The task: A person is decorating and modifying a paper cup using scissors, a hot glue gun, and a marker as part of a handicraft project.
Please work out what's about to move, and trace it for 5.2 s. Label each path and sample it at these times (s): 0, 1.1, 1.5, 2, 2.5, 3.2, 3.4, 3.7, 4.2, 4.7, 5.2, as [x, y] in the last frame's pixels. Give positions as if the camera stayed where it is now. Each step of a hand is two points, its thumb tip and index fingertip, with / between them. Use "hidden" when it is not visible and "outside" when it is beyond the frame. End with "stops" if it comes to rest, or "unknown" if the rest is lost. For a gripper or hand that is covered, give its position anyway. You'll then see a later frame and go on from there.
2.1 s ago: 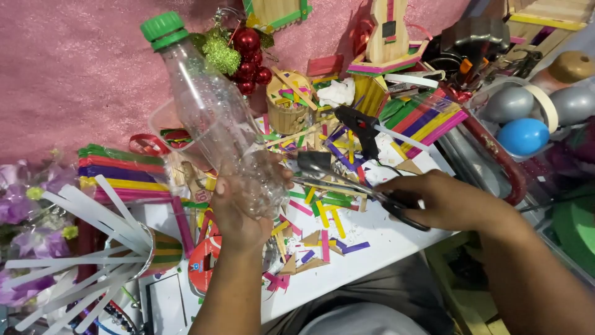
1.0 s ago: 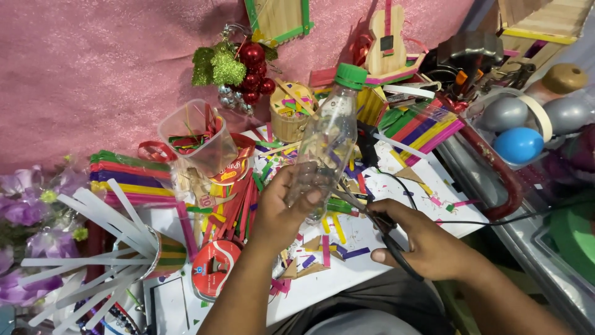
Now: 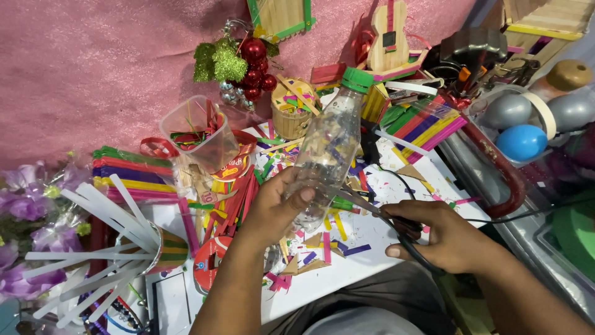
clear plastic bottle with green cap: [330, 149] [330, 153] [328, 154] [297, 141] [274, 130] [272, 126] [272, 125] [280, 123] [304, 135] [306, 134] [326, 142]
black-handled scissors: [383, 216] [393, 215] [395, 215] [396, 200] [377, 177] stops
beige utility knife: [338, 188] [338, 188] [338, 188] [338, 188] [338, 188] [328, 188] [339, 175] [365, 170] [346, 190] [344, 189] [363, 188]
left hand: [312, 191]/[317, 173] [304, 186]/[319, 173] [317, 206]/[321, 185] [288, 194]/[307, 171] [255, 171]/[289, 157] [258, 166]/[283, 145] [267, 173]/[283, 150] [278, 172]/[275, 145] [292, 186]/[307, 156] [292, 189]/[308, 159] [314, 200]/[308, 158]
right hand: [391, 252]/[384, 211] [403, 253]/[389, 211] [406, 254]/[392, 209] [399, 224]/[404, 197] [395, 199]/[386, 174] [353, 201]/[352, 187] [373, 195]/[373, 184] [378, 201]/[360, 191] [372, 195]/[354, 178] [374, 190]/[361, 187] [383, 195]/[372, 200]

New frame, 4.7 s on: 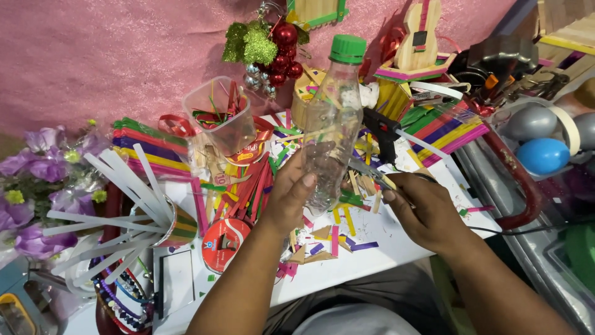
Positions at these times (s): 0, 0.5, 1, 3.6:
clear plastic bottle with green cap: [333, 126] [352, 136] [289, 114] hidden
beige utility knife: [381, 179] [393, 182] [384, 210] [372, 216]
left hand: [313, 178]/[330, 151] [335, 191]/[330, 150] [311, 172]/[283, 136] [334, 221]/[340, 202]
right hand: [395, 188]/[382, 184] [403, 194]/[390, 198] [384, 211]/[398, 228] outside

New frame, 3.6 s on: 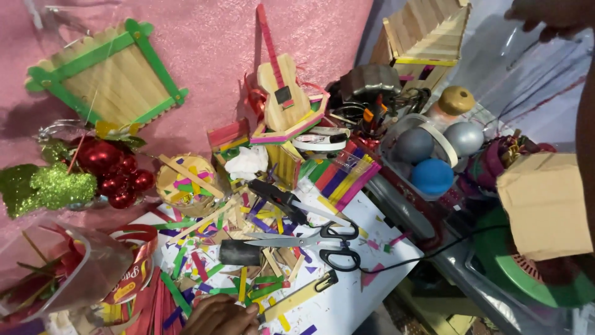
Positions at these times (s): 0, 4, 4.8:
flat cardboard sheet: [549, 205] [549, 205] [567, 199]
left hand: [259, 321]/[256, 300] outside/[260, 331] outside
right hand: [506, 19]/[516, 23] outside outside

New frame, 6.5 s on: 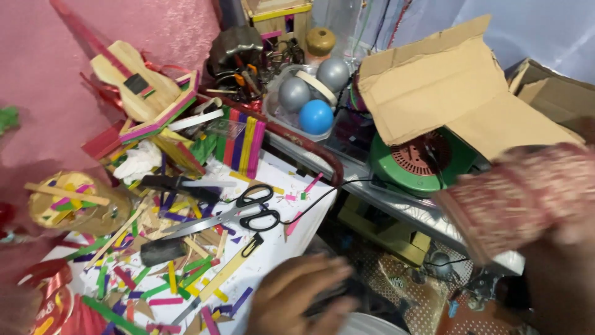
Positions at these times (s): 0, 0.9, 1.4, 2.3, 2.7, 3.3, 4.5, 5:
black-handled scissors: [229, 215] [229, 215] [229, 215] [229, 215] [216, 219] [225, 214] [222, 236] [189, 257]
red printed paper cup: [483, 216] [207, 226] [75, 287] outside outside outside [41, 328] [25, 332]
left hand: [352, 299]/[345, 268] [173, 277]/[167, 272] outside/[23, 330] outside outside outside/[6, 300] outside/[9, 318] outside

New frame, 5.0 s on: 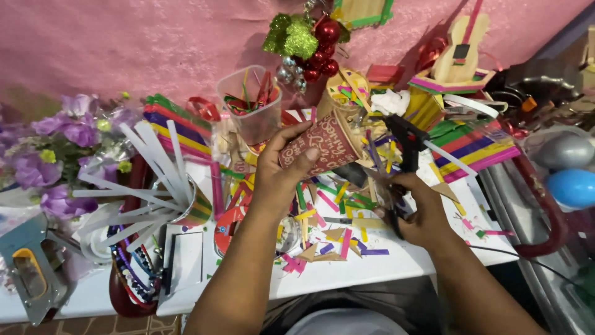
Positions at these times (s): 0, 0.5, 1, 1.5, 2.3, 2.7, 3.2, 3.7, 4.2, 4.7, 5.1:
black-handled scissors: [390, 193] [382, 197] [383, 222] [382, 218] [373, 217] [382, 212] [391, 207] [380, 217] [380, 214] [381, 213] [385, 210]
red printed paper cup: [321, 146] [325, 151] [322, 154] [323, 165] [322, 157] [333, 165] [344, 159] [338, 158] [336, 157] [336, 156] [341, 159]
left hand: [321, 155]/[309, 125] [324, 162]/[302, 128] [296, 152]/[309, 121] [318, 169]/[324, 122] [322, 164]/[322, 130] [332, 175]/[336, 139] [336, 177]/[336, 142] [348, 178]/[328, 139] [349, 174]/[325, 134] [342, 172]/[322, 136] [352, 182]/[330, 135]
right hand: [374, 211]/[386, 182] [375, 216]/[383, 194] [377, 243]/[371, 218] [395, 248]/[366, 224] [386, 247]/[352, 220] [395, 246]/[359, 217] [408, 239]/[364, 211] [394, 250]/[356, 220] [392, 249]/[358, 219] [395, 249]/[359, 221] [403, 246]/[361, 217]

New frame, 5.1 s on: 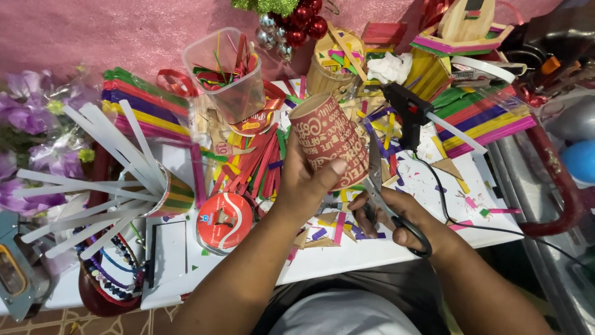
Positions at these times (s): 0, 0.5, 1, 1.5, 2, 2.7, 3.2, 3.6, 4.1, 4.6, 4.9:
black-handled scissors: [380, 197] [375, 201] [371, 200] [371, 198] [371, 198] [369, 198] [379, 194] [376, 197] [374, 196] [375, 190] [376, 180]
red printed paper cup: [329, 141] [323, 139] [325, 138] [324, 137] [325, 138] [322, 137] [328, 135] [331, 132] [326, 132] [323, 134] [308, 129]
left hand: [341, 169]/[317, 113] [344, 166]/[300, 103] [338, 167]/[299, 105] [341, 164]/[296, 100] [337, 164]/[295, 101] [331, 164]/[294, 105] [334, 160]/[280, 94] [352, 168]/[275, 94] [346, 165]/[278, 95] [338, 157]/[277, 111] [322, 144]/[268, 121]
right hand: [399, 241]/[353, 206] [395, 244]/[351, 208] [387, 243]/[351, 211] [388, 242]/[351, 210] [387, 241]/[354, 211] [383, 242]/[352, 209] [388, 238]/[355, 201] [385, 237]/[354, 202] [385, 236]/[353, 202] [369, 229]/[358, 196] [364, 214]/[368, 182]

